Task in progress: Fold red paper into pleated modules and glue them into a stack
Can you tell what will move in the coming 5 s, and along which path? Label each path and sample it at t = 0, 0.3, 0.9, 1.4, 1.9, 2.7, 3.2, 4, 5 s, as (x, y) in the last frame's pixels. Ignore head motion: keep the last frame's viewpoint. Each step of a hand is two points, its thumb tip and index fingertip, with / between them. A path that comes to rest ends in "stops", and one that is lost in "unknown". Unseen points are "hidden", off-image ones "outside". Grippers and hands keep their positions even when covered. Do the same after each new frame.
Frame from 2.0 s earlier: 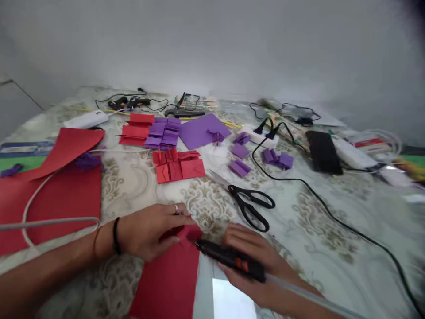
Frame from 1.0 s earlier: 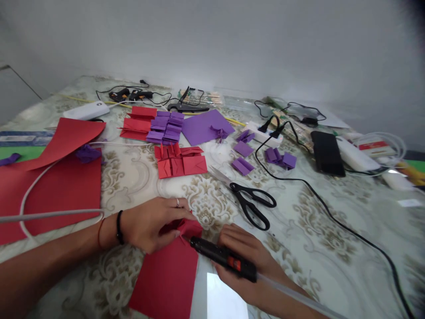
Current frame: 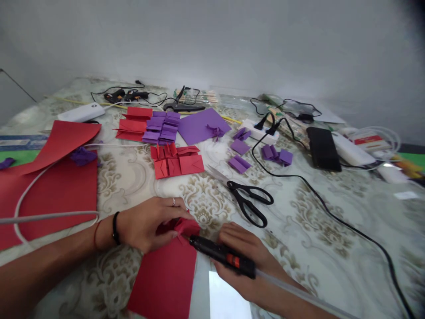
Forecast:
black hot glue gun: (225, 257) (228, 253) (230, 246) (230, 241) (231, 239) (226, 250) (258, 207) (262, 191) (265, 191)
left hand: (174, 233)/(198, 226) (175, 232)/(199, 226) (175, 234)/(201, 224) (177, 235)/(197, 218) (177, 236)/(198, 218) (176, 235)/(198, 217) (175, 236)/(204, 219) (177, 241)/(192, 232) (183, 229)/(191, 231)
right hand: (217, 251)/(233, 264) (219, 249)/(235, 264) (226, 242)/(242, 258) (226, 239)/(242, 256) (229, 237)/(243, 251) (220, 246)/(235, 262) (245, 206)/(251, 214) (271, 200)/(259, 187) (211, 238)/(193, 221)

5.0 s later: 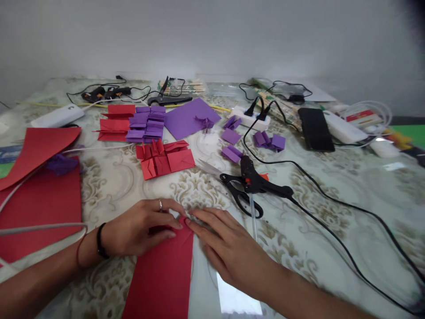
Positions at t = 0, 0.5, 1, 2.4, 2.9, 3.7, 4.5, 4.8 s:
small red pleated paper module: (179, 229) (179, 229) (177, 229) (189, 238) (187, 238) (188, 235) stops
left hand: (174, 232)/(182, 233) (173, 230)/(179, 237) (176, 233)/(179, 228) (182, 240)/(181, 250) (173, 235)/(175, 246) (171, 228)/(173, 239) (173, 233)/(187, 239) (175, 233)/(185, 238)
right hand: (205, 237)/(185, 222) (204, 238)/(183, 221) (202, 238)/(184, 224) (193, 244)/(193, 251) (198, 239)/(199, 247) (201, 235)/(200, 240) (204, 234)/(195, 236) (201, 241)/(195, 242)

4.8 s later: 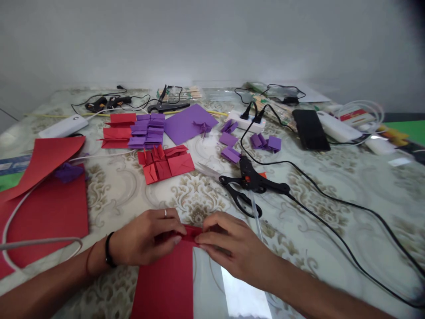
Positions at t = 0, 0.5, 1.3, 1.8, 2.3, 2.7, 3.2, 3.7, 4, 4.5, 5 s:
small red pleated paper module: (191, 234) (189, 234) (188, 232) (190, 236) (189, 234) (191, 248) (188, 243) (185, 237) (185, 238) (185, 240) (190, 251)
left hand: (178, 234)/(188, 239) (178, 236)/(185, 238) (180, 241)/(187, 243) (183, 241)/(189, 238) (182, 237)/(192, 222) (184, 246)/(195, 241) (192, 244)/(175, 257) (187, 239)/(171, 250) (187, 241)/(169, 250) (188, 241)/(169, 249) (191, 254)/(174, 260)
right hand: (202, 242)/(197, 244) (201, 243)/(194, 236) (200, 244)/(191, 238) (202, 247)/(196, 244) (200, 242)/(198, 231) (200, 251)/(197, 249) (201, 247)/(203, 256) (209, 240)/(218, 254) (206, 236)/(211, 250) (216, 224)/(220, 240) (197, 266)/(197, 253)

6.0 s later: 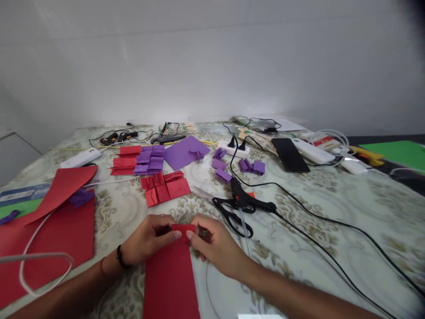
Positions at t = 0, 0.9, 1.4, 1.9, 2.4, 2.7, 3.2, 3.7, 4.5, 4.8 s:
small red pleated paper module: (184, 229) (181, 240) (184, 235) (188, 238) (186, 240) (181, 235) (181, 238) stops
left hand: (183, 231)/(176, 241) (183, 246)/(177, 251) (182, 237)/(174, 246) (183, 237)/(172, 246) (184, 242)/(178, 250) (180, 236)/(172, 243) (182, 243)/(170, 249) (183, 245)/(179, 249) stops
right hand: (186, 232)/(196, 242) (183, 245)/(198, 253) (186, 244)/(204, 249) (186, 245)/(205, 250) (184, 248)/(205, 252) (185, 245)/(203, 251) (184, 251)/(202, 256) (188, 251)/(202, 254) (185, 250)/(200, 255) (184, 250)/(199, 255)

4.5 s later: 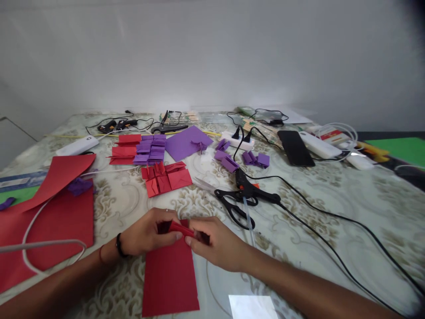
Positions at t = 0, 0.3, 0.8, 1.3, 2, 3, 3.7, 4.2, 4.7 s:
left hand: (183, 235)/(179, 239) (183, 234)/(180, 238) (183, 235)/(176, 240) (183, 231)/(174, 236) (183, 229)/(168, 239) (181, 220)/(171, 234) (182, 224)/(184, 213) (186, 236)/(192, 213) (185, 238)/(190, 213)
right hand: (186, 240)/(201, 245) (185, 240)/(201, 245) (185, 235)/(202, 242) (187, 239)/(203, 243) (185, 238)/(203, 241) (185, 227)/(196, 242) (180, 239)/(200, 242) (176, 243)/(195, 243) (177, 247)/(192, 242)

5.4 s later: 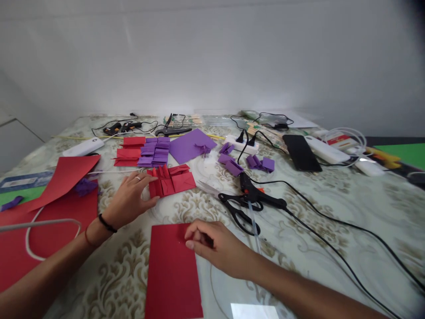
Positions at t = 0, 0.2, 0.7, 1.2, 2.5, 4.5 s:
black hot glue gun: (254, 193) (254, 193) (254, 193) (254, 193) hidden (226, 249)
stack of red pleated modules: (171, 182) (171, 182) (171, 182) (168, 182) (171, 210) (174, 236)
left hand: (156, 195)/(158, 180) (156, 195)/(158, 181) (156, 195)/(159, 184) (163, 196)/(160, 172) (165, 236)/(169, 206) (164, 254)/(167, 224)
right hand: (186, 244)/(187, 245) (186, 244)/(187, 245) (194, 239)/(198, 250) (265, 202)/(260, 189) unknown

